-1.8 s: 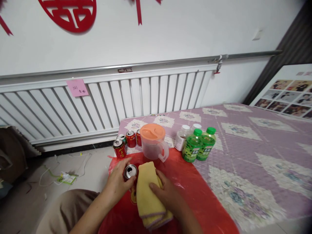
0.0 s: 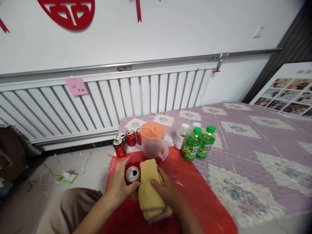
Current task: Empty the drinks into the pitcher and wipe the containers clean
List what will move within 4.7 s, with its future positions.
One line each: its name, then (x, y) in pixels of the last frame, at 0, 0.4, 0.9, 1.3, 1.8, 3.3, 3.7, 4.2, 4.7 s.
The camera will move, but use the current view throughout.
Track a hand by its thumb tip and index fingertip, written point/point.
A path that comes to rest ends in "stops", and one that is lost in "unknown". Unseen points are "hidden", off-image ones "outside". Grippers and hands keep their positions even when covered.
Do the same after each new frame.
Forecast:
left hand: (136, 180)/(130, 158) (129, 182)/(133, 159) (134, 177)/(131, 160) (131, 179)/(134, 159) (133, 176)/(131, 159) (135, 178)/(131, 157) (131, 181)/(135, 159) (134, 181)/(130, 160) (130, 187)/(128, 157)

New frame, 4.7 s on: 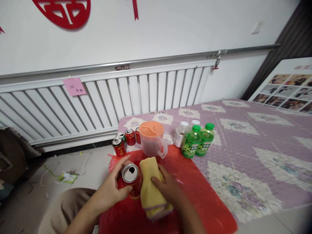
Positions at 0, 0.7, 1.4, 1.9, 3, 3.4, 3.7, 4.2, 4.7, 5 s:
red drink can: (132, 179) (128, 170) (125, 164) (131, 174) (133, 179) (132, 177) stops
folded yellow cloth: (153, 188) (153, 191) (153, 197) (154, 187) (154, 191) stops
left hand: (130, 185)/(128, 156) (126, 170)/(118, 148) (122, 163)/(113, 144) (133, 177)/(127, 158) (132, 187)/(133, 160) (132, 181)/(133, 167) (129, 181)/(133, 163) (132, 179)/(133, 163) (130, 179)/(132, 160) (129, 179)/(132, 162)
right hand: (152, 177)/(151, 163) (152, 177)/(150, 166) (153, 181)/(148, 170) (157, 175)/(155, 163) (151, 179)/(149, 166) stops

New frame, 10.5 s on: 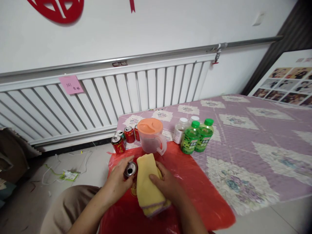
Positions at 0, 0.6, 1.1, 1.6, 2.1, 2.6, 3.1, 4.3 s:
folded yellow cloth: (151, 185) (151, 188) (152, 188) (151, 185) (152, 189) (150, 185) (152, 190) (181, 194)
right hand: (149, 175)/(148, 162) (149, 178)/(148, 164) (149, 178)/(147, 165) (149, 175)/(148, 162) (149, 178)/(147, 165) (149, 176)/(148, 161) (149, 180)/(147, 165) (180, 180)/(176, 169)

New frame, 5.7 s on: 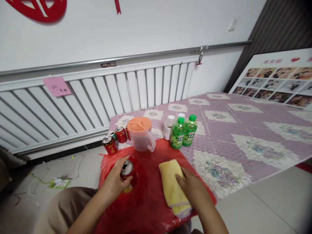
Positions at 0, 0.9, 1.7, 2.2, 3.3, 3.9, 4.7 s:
red drink can: (127, 172) (127, 172) (127, 172) (126, 172) (186, 159) (200, 154) (193, 153)
left hand: (128, 175)/(130, 157) (128, 175)/(130, 157) (129, 177)/(128, 157) (127, 175)/(124, 156) (189, 165)/(184, 139) (193, 160)/(189, 145) (197, 158)/(191, 145)
right hand: (178, 173)/(176, 169) (162, 179)/(164, 163) (162, 175)/(165, 162) (161, 169)/(161, 157) (179, 167)/(187, 149) (193, 161)/(198, 150) (191, 161)/(200, 148)

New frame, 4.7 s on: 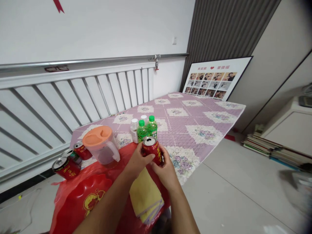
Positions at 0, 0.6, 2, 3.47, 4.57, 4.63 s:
red drink can: (153, 151) (160, 149) (164, 139) (162, 141) stops
left hand: (155, 155)/(151, 143) (153, 158)/(148, 143) (154, 174)/(156, 171) stops
right hand: (151, 160)/(158, 144) (156, 158)/(162, 146) (158, 144)/(164, 138) (157, 147)/(164, 137) stops

